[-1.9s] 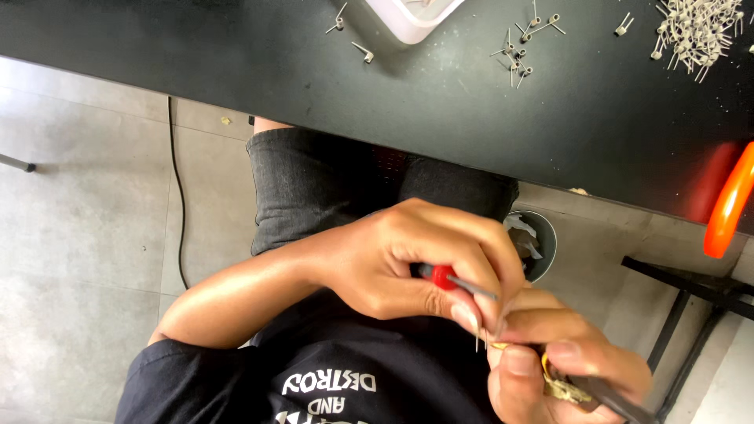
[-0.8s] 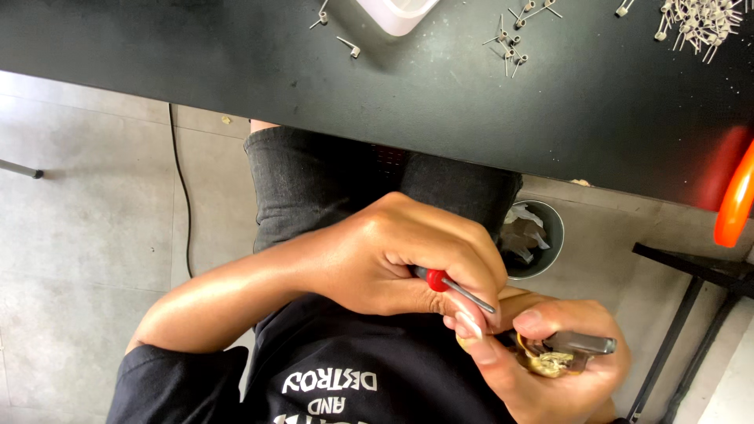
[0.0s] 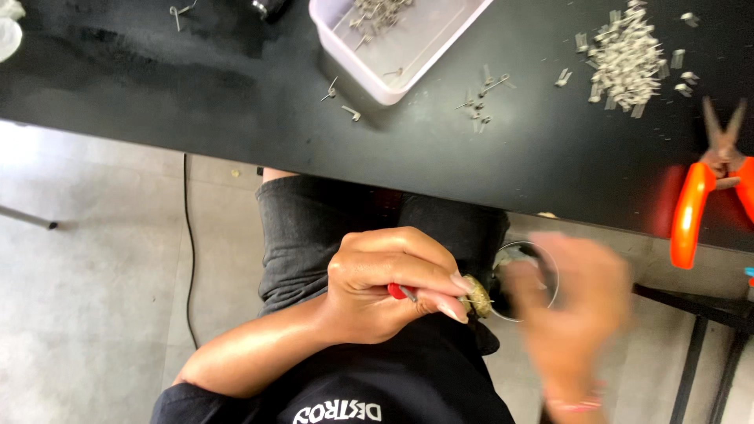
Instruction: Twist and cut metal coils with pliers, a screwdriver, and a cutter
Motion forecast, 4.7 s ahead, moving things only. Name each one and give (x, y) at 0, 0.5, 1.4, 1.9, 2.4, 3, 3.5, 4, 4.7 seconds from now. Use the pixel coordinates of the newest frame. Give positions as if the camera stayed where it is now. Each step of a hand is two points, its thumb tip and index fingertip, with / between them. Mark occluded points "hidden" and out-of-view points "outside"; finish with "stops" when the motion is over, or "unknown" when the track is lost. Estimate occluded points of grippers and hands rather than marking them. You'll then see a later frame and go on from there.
red and black screwdriver: (398, 291) (472, 236) (564, 195) (563, 202) (551, 178) (526, 99) (416, 194) (455, 268) (435, 241)
orange-handled cutter: (721, 177) outside (630, 258) (622, 265) (737, 241) (733, 152) (719, 154) stops
small metal coil: (464, 302) (529, 271) (656, 212) (656, 220) (640, 195) hidden hidden hidden hidden
small metal coil: hidden hidden hidden hidden hidden hidden (486, 123) (539, 273) (500, 243)
left hand: (462, 310)/(464, 286) (540, 244)/(537, 237) (644, 196)/(624, 228) (645, 206)/(633, 228) (631, 185)/(619, 195) (588, 92)/(601, 61) (461, 184)/(477, 177) (475, 269)/(490, 262) (492, 234)/(491, 255)
right hand: (521, 255)/(533, 244) (722, 178)/outside (596, 311)/(636, 267) (598, 317)/(638, 273) (696, 277)/outside (694, 154)/(749, 106) (504, 117)/(500, 123) (547, 279)/(538, 269) (454, 281)/(470, 270)

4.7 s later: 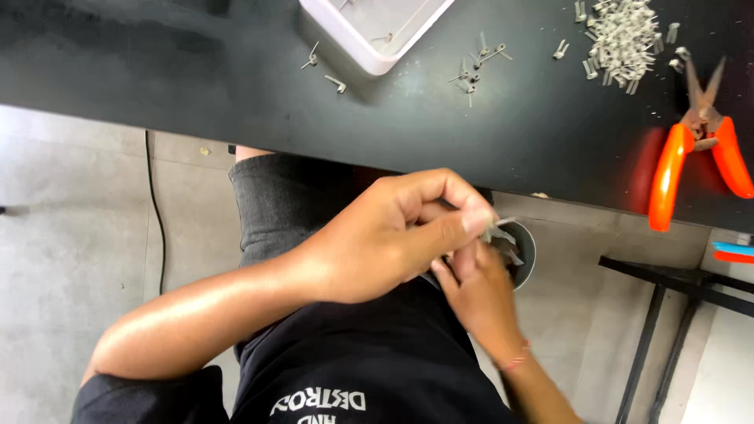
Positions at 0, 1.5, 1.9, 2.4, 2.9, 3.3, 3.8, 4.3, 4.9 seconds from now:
red and black screwdriver: (424, 224) (413, 223) (414, 223) (390, 224) (398, 241) (402, 243) (401, 240) (405, 237) (489, 202)
pliers with yellow taped handles: hidden (508, 267) (504, 273) (496, 276) (498, 274) (504, 282) stops
small metal coil: (492, 225) (485, 210) (474, 206) (466, 220) (475, 219) (483, 226) (481, 222) (487, 224) (482, 207)
left hand: (485, 216)/(482, 237) (469, 208)/(478, 208) (469, 211)/(476, 178) (447, 213)/(447, 212) (452, 219)/(469, 221) (458, 221)/(472, 228) (455, 219)/(473, 224) (462, 219)/(483, 219) (470, 209)/(474, 194)
right hand: (437, 260)/(453, 249) (510, 281)/(533, 281) (505, 283)/(533, 288) (504, 284)/(523, 277) (505, 292)/(524, 289) (513, 294)/(534, 287) (513, 295)/(529, 284) (507, 296)/(539, 295) (499, 296)/(528, 299)

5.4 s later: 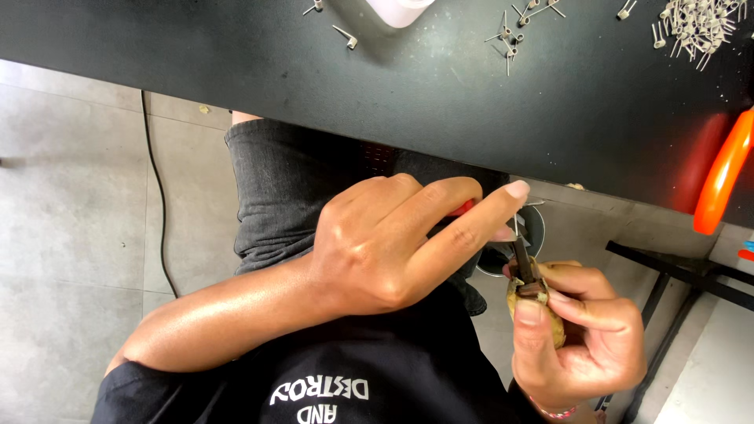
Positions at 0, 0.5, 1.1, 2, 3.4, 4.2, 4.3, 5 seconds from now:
red and black screwdriver: (464, 208) (511, 203) (523, 228) (462, 228) (465, 223) (449, 225) (453, 224) (469, 243)
pliers with yellow taped handles: (531, 289) (526, 287) (533, 288) (530, 285) (531, 284) (534, 291) (535, 295) (535, 314)
small metal coil: (516, 210) (498, 207) (511, 227) (513, 228) (513, 225) (519, 228) (521, 231) (519, 248)
left hand: (507, 216)/(515, 185) (481, 209)/(493, 196) (502, 246)/(497, 220) (487, 238)/(509, 208) (496, 240)/(492, 190) (511, 229)/(505, 218) (513, 229)/(507, 219) (479, 227)/(508, 245)
right hand: (527, 305)/(559, 308) (519, 299)/(552, 309) (531, 301)/(562, 301) (530, 300)/(562, 298) (530, 300)/(561, 299) (531, 304)/(564, 309) (534, 309)/(565, 310) (546, 326)/(570, 323)

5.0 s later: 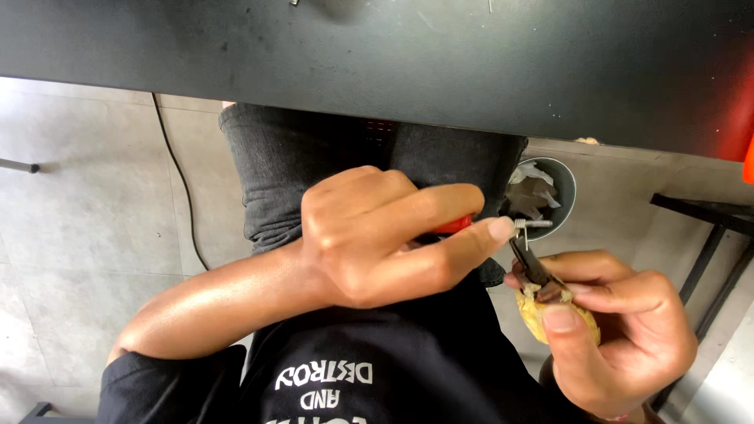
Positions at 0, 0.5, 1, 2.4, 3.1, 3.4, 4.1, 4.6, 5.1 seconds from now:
red and black screwdriver: (455, 225) (410, 292) (474, 334) (463, 315) (395, 295) (377, 270) (409, 225) (407, 225) (413, 216)
pliers with yellow taped handles: (547, 294) (555, 303) (497, 300) (524, 300) (535, 274) (529, 297) (527, 297) (518, 289) (529, 284)
small metal coil: (521, 224) (506, 306) (466, 323) (456, 307) (456, 343) (442, 315) hidden hidden hidden
left hand: (467, 206)/(499, 225) (485, 317)/(493, 285) (454, 302)/(448, 297) (446, 292)/(458, 293) (457, 325)/(458, 327) (461, 295)/(441, 303) (470, 231)/(460, 243) (481, 227)/(471, 236) (483, 226)/(476, 233)
right hand: (559, 308)/(588, 303) (567, 318)/(594, 299) (506, 322)/(504, 254) (520, 326)/(539, 300) (554, 286)/(569, 283) (542, 309)/(556, 307) (537, 322)/(568, 302) (522, 311)/(555, 305) (531, 310)/(571, 301)

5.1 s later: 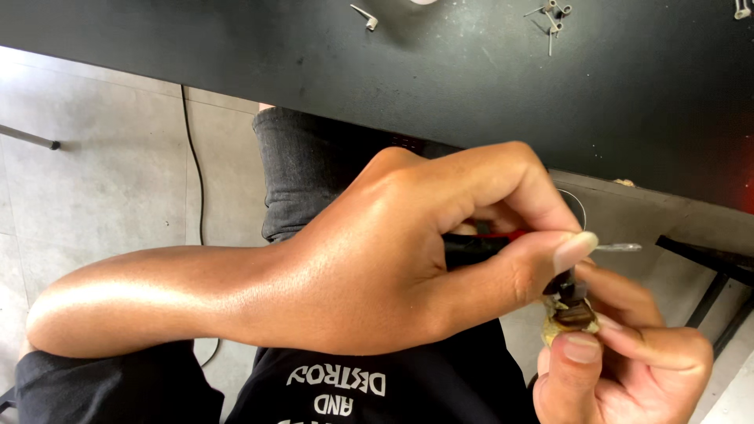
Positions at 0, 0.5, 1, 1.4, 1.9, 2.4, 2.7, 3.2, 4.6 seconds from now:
red and black screwdriver: (492, 241) (492, 251) (452, 307) (490, 331) (487, 332) (494, 324) (500, 299) (487, 312) (536, 221)
pliers with yellow taped handles: (571, 316) (557, 325) (603, 346) outside (584, 417) outside (612, 396) (604, 390) (553, 272)
small metal coil: hidden hidden hidden hidden hidden (536, 389) (540, 350) hidden hidden
left hand: (570, 260)/(554, 264) (563, 260)/(546, 268) (494, 379)/(535, 332) (524, 417)/(504, 369) (549, 400)/(561, 372) (537, 397)/(549, 390) (538, 374)/(580, 348) (530, 367)/(552, 363) (485, 206)/(535, 245)
right hand: (575, 341)/(613, 337) (585, 339)/(597, 320) (650, 339)/(654, 288) (537, 390)/(552, 413) (546, 380)/outside (549, 396)/(596, 402) (553, 373)/(607, 370) (540, 361)/(592, 361) (514, 266)/(533, 242)

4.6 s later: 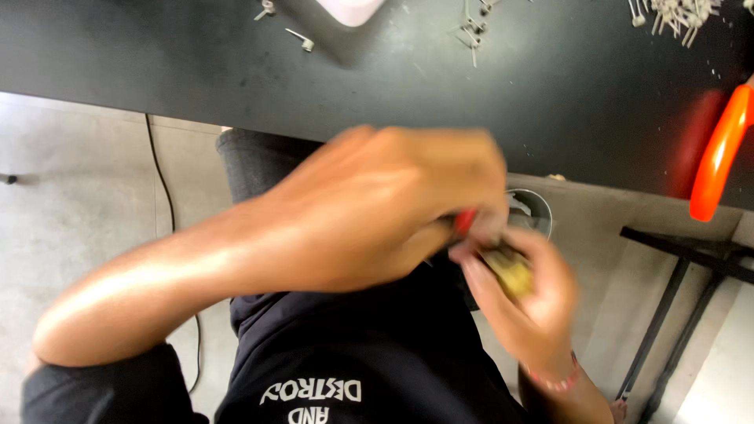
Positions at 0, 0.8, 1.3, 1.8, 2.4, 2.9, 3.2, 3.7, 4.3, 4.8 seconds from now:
red and black screwdriver: (465, 220) (408, 250) hidden hidden hidden (382, 182) (384, 180) (386, 178) (384, 183) (402, 224)
pliers with yellow taped handles: (507, 269) (445, 245) stops
small metal coil: hidden (483, 122) (483, 122) (487, 121) (600, 165) hidden hidden hidden hidden hidden
small metal coil: hidden hidden hidden hidden hidden hidden hidden (473, 24) (505, 77) (523, 194)
left hand: (422, 210)/(465, 242) (438, 265)/(455, 270) (412, 216)/(413, 207) (338, 195)/(341, 188) (405, 186)/(405, 169) (399, 185)/(396, 178) (400, 187)/(398, 182) (399, 187)/(402, 184) (397, 190)/(401, 187) (438, 234)/(439, 224)
right hand: (469, 266)/(485, 242) (536, 172)/(529, 154) (521, 126)/(507, 110) (500, 115)/(499, 92) (639, 161)/(630, 161) (671, 92)/(656, 114) (663, 62)/(664, 27) (488, 31)/(483, 23) (530, 73)/(521, 61) (541, 193)/(536, 184)

